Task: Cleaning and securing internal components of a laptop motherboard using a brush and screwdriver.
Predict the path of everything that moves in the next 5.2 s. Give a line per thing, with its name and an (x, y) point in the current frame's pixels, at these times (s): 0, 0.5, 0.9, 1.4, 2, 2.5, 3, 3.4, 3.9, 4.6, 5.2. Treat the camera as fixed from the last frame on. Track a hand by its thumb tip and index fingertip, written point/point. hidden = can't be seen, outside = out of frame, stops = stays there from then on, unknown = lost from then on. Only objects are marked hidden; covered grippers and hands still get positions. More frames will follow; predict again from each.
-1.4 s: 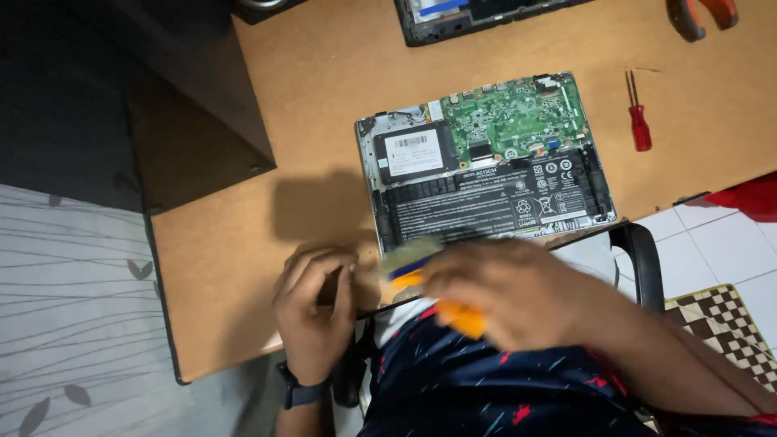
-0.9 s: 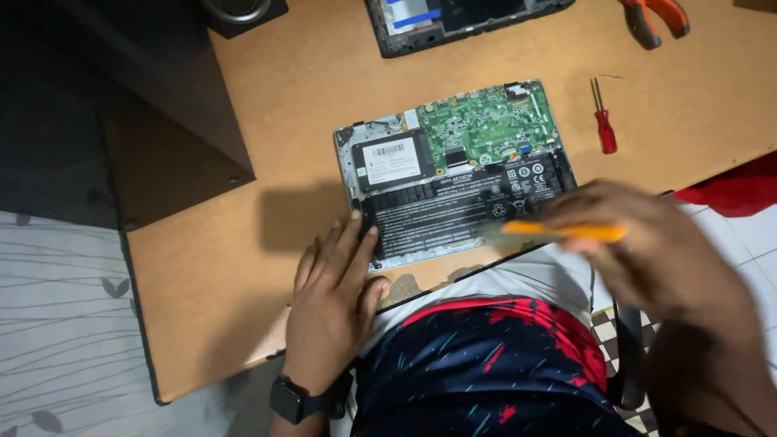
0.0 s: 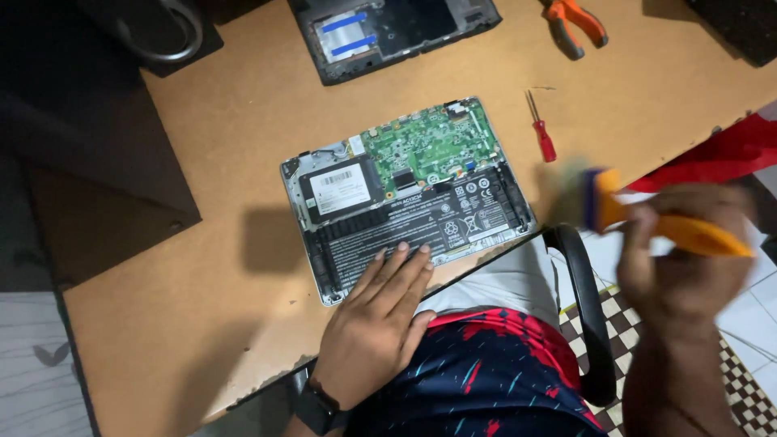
orange-handled paintbrush: (637, 216) (638, 229) (575, 246) (624, 230) (477, 255) (539, 202) (520, 166) (520, 151) (449, 151) (533, 151) (553, 138)
left hand: (433, 310)/(433, 266) (432, 310)/(432, 266) (431, 310)/(430, 266) (421, 303)/(420, 271) (407, 296)/(404, 274) (401, 296)/(401, 278) (400, 290)/(389, 258) (404, 292)/(381, 242) (351, 259)/(325, 222) (347, 251)/(326, 221) (357, 261)/(322, 212)
right hand: (638, 208)/(645, 215) (643, 219)/(651, 211) (591, 235)/(593, 225) (620, 210)/(628, 207) (493, 252)/(478, 236) (523, 198)/(523, 194) (511, 161)/(510, 157) (517, 143)/(513, 139) (459, 143)/(455, 129) (568, 136)/(548, 136) (576, 126)/(570, 120)

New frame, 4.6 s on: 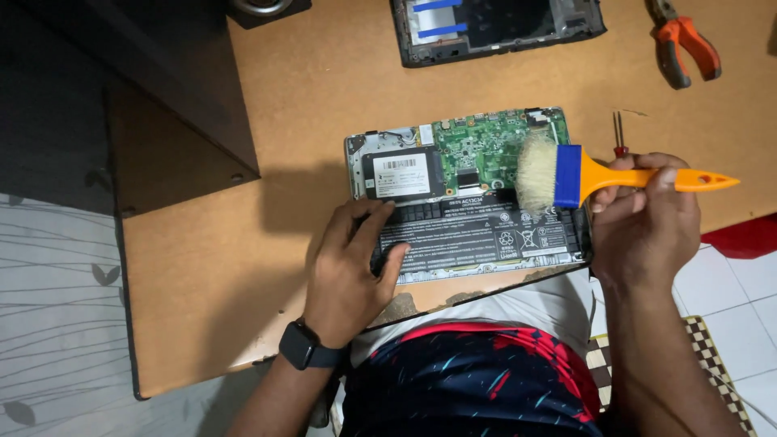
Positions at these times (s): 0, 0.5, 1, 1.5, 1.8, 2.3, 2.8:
orange-handled paintbrush: (619, 177) (653, 169) (637, 113) (615, 91) (653, 103) (643, 157) (615, 204)
left hand: (404, 240)/(390, 207) (412, 253)/(388, 197) (413, 254)/(391, 196) (410, 251)/(390, 196) (411, 254)/(392, 198) (396, 262)/(392, 233) (367, 295)/(373, 270)
right hand: (666, 169)/(640, 164) (686, 161)/(677, 154) (642, 93)/(623, 102) (641, 83)/(628, 73) (674, 86)/(669, 84) (647, 142)/(633, 141) (651, 189)/(647, 181)

